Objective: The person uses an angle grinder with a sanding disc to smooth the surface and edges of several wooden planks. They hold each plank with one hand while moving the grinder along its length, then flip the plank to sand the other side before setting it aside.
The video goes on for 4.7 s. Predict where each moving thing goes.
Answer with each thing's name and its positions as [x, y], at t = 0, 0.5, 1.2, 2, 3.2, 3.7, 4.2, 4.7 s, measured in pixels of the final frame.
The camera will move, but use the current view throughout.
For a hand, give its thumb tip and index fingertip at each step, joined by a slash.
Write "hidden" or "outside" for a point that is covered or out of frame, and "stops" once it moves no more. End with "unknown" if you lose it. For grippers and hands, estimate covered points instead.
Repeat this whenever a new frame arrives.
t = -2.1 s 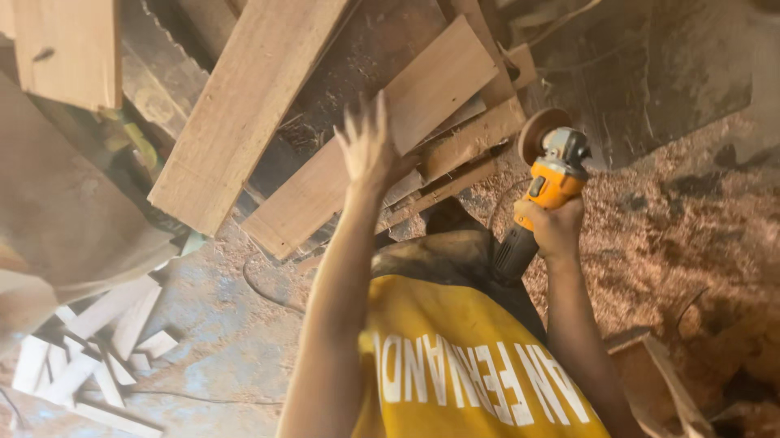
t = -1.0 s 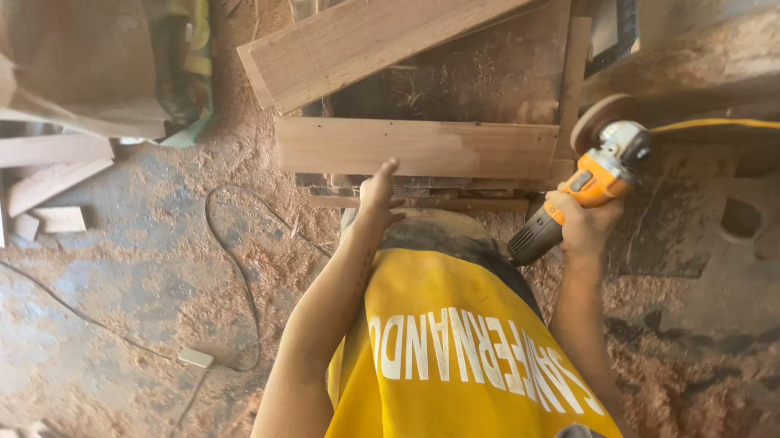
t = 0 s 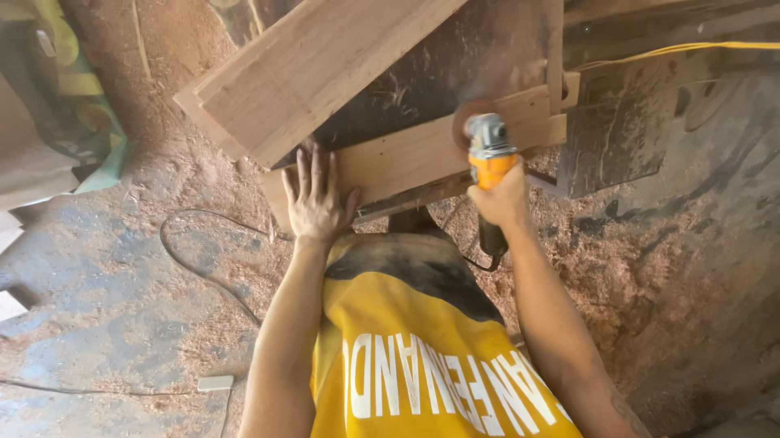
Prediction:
orange angle grinder: [492, 168] [563, 143] [492, 165] [538, 116] [488, 123] [539, 65] [533, 63] [468, 140]
narrow wooden plank: [414, 156] [403, 138] [404, 128] [402, 122] [388, 109] [393, 108] [397, 110] [383, 113]
left hand: [358, 192]/[331, 151] [359, 182]/[333, 153] [358, 194]/[343, 140] [363, 190]/[339, 143] [361, 185]/[332, 145] stops
right hand: [475, 178]/[504, 145] [534, 155]/[556, 138] [471, 183]/[498, 159] [521, 131]/[555, 111] [478, 147]/[511, 113] [523, 80]/[559, 50] [520, 85]/[554, 52] [471, 160]/[490, 125]

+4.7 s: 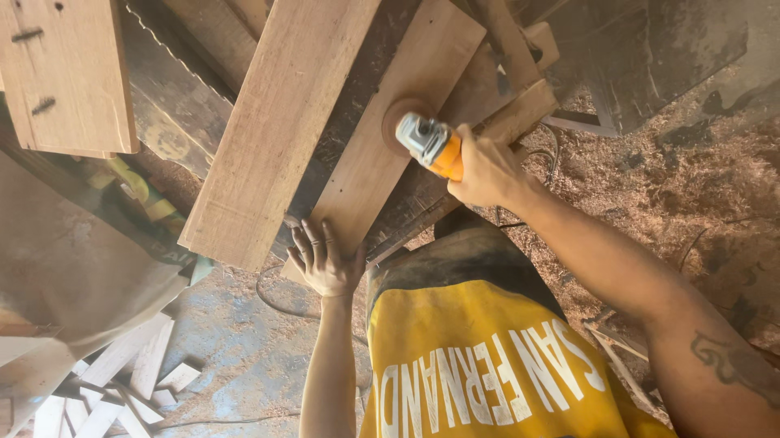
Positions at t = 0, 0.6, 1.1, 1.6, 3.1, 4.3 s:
orange angle grinder: [447, 156] [448, 153] [483, 136] [501, 91] [491, 70] [449, 141]
left hand: [362, 237]/[322, 216] [361, 237]/[322, 217] [362, 238]/[322, 218] [365, 238]/[324, 217] [364, 241]/[328, 218] [347, 247]/[327, 230]
right hand: [458, 175]/[465, 131] [452, 177]/[464, 134] [483, 160]/[499, 121] [483, 119]/[500, 77] [475, 103]/[496, 43] [453, 169]/[464, 123]

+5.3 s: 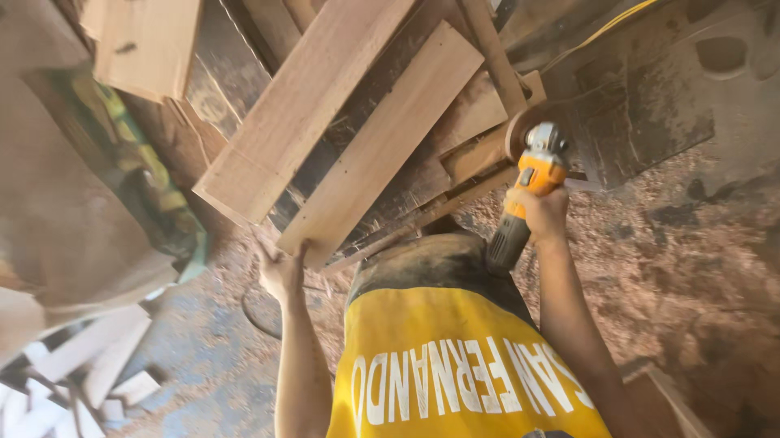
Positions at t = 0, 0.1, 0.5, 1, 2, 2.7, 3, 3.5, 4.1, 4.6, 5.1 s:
orange angle grinder: [536, 180] [540, 184] [547, 175] [495, 178] [342, 272] [485, 144] [556, 72] [499, 98] [391, 206] [345, 258] [449, 186]
narrow wooden plank: [383, 144] [383, 143] [379, 131] [363, 151] [354, 169] [390, 151] [403, 146] [406, 136] [389, 133] [381, 137] [384, 146]
left hand: [309, 242]/[266, 243] [318, 249]/[293, 244] [311, 231]/[290, 230] [295, 244]/[283, 239] [312, 228]/[307, 221] [315, 230]/[314, 219] [323, 230]/[323, 216] [319, 228]/[323, 216] [320, 220]/[315, 213] [329, 219]/[317, 212] [316, 232]/[314, 220]
right hand: [513, 190]/[523, 172] [516, 194]/[529, 171] [522, 182]/[541, 162] [467, 192]/[481, 175] [349, 293]/[341, 251] [471, 176]/[494, 126] [533, 104]/[550, 67] [484, 134]/[511, 85] [389, 236]/[396, 188] [350, 280]/[349, 240] [439, 216]/[458, 165]

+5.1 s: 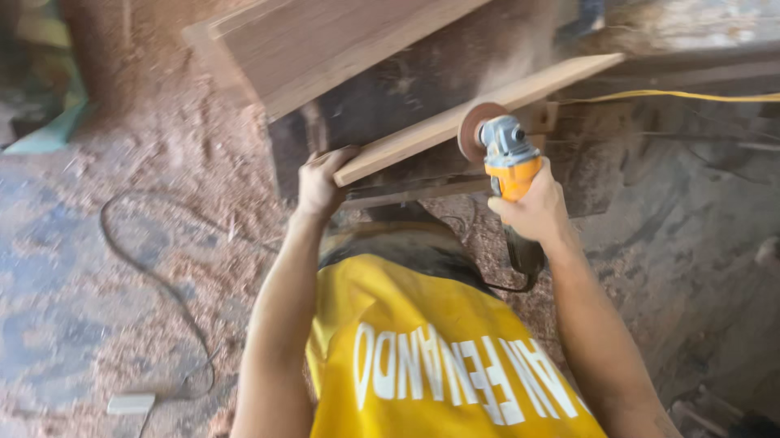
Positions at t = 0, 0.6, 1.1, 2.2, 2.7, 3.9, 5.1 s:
orange angle grinder: [514, 175] [639, 125] [467, 205] [596, 158] [620, 151] [468, 169] [570, 178]
narrow wooden plank: [478, 112] [471, 128] [483, 119] [471, 137] [481, 112] [469, 87] [424, 135]
left hand: [345, 165]/[356, 151] [341, 170]/[351, 157] [349, 167]/[356, 153] [344, 174]/[353, 163] [341, 172]/[354, 157] [326, 148]/[338, 134] [280, 212]/[267, 198]
right hand: [494, 199]/[528, 161] [606, 133]/[628, 116] [456, 230]/[477, 190] [575, 176]/[602, 151] [590, 161]/[634, 135] [446, 187]/[479, 153] [546, 184]/[561, 171]

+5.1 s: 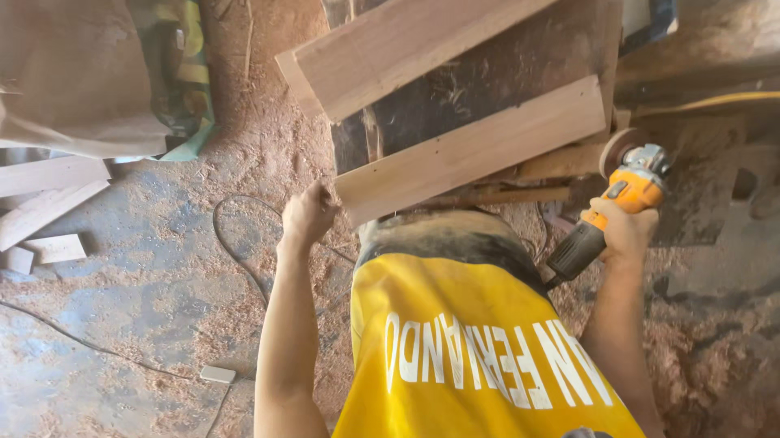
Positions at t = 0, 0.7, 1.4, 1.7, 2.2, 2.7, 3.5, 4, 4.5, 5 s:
orange angle grinder: [624, 197] [559, 229] [397, 211] [444, 198] [598, 140] [684, 102] [458, 178] [419, 206] [634, 123] [651, 124]
narrow wooden plank: [470, 148] [482, 113] [475, 100] [479, 100] [492, 115] [494, 126] [501, 94] [494, 94] [496, 117] [487, 133]
left hand: [336, 208]/[327, 196] [362, 173]/[372, 153] [377, 166]/[370, 147] [369, 165]/[372, 148] [371, 173]/[384, 154] [374, 169]/[387, 157] [377, 168]/[385, 148] [380, 166]/[382, 150] [370, 177]/[386, 159] [372, 189]/[381, 171]
right hand: [595, 202]/[615, 189] [530, 236]/[552, 213] [394, 235]/[410, 191] [434, 223]/[458, 182] [571, 163]/[613, 131] [646, 120]/[679, 100] [445, 204]/[469, 166] [415, 225]/[434, 184] [606, 147]/[645, 115] [611, 151]/[652, 108]

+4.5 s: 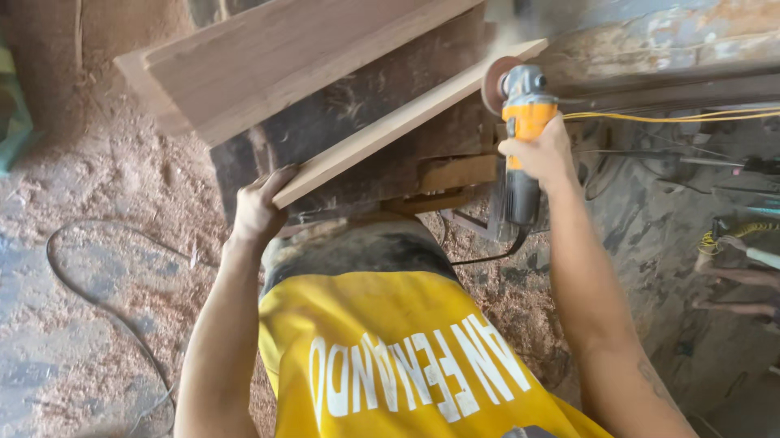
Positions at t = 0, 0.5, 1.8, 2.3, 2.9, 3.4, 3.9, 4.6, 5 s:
orange angle grinder: [526, 122] [542, 124] [476, 175] [575, 132] [364, 227] [325, 247] [439, 182] [536, 134] [487, 129]
narrow wooden plank: [408, 118] [401, 134] [388, 139] [414, 142] [401, 102] [394, 105] [405, 108] [384, 116] [373, 110]
left hand: [278, 188]/[296, 167] [283, 202]/[291, 181] [267, 195]/[280, 176] [290, 206]/[292, 184] [275, 182]/[279, 162] [284, 180]/[280, 160] [256, 190]/[269, 166] [252, 191]/[261, 178] [248, 192]/[257, 176]
right hand: [507, 145]/[533, 114] [513, 149]/[541, 109] [463, 203]/[489, 163] [553, 142]/[584, 117] [350, 243]/[372, 203] [316, 262]/[333, 214] [416, 200]/[441, 167] [514, 141]/[540, 125] [472, 147]/[502, 121]

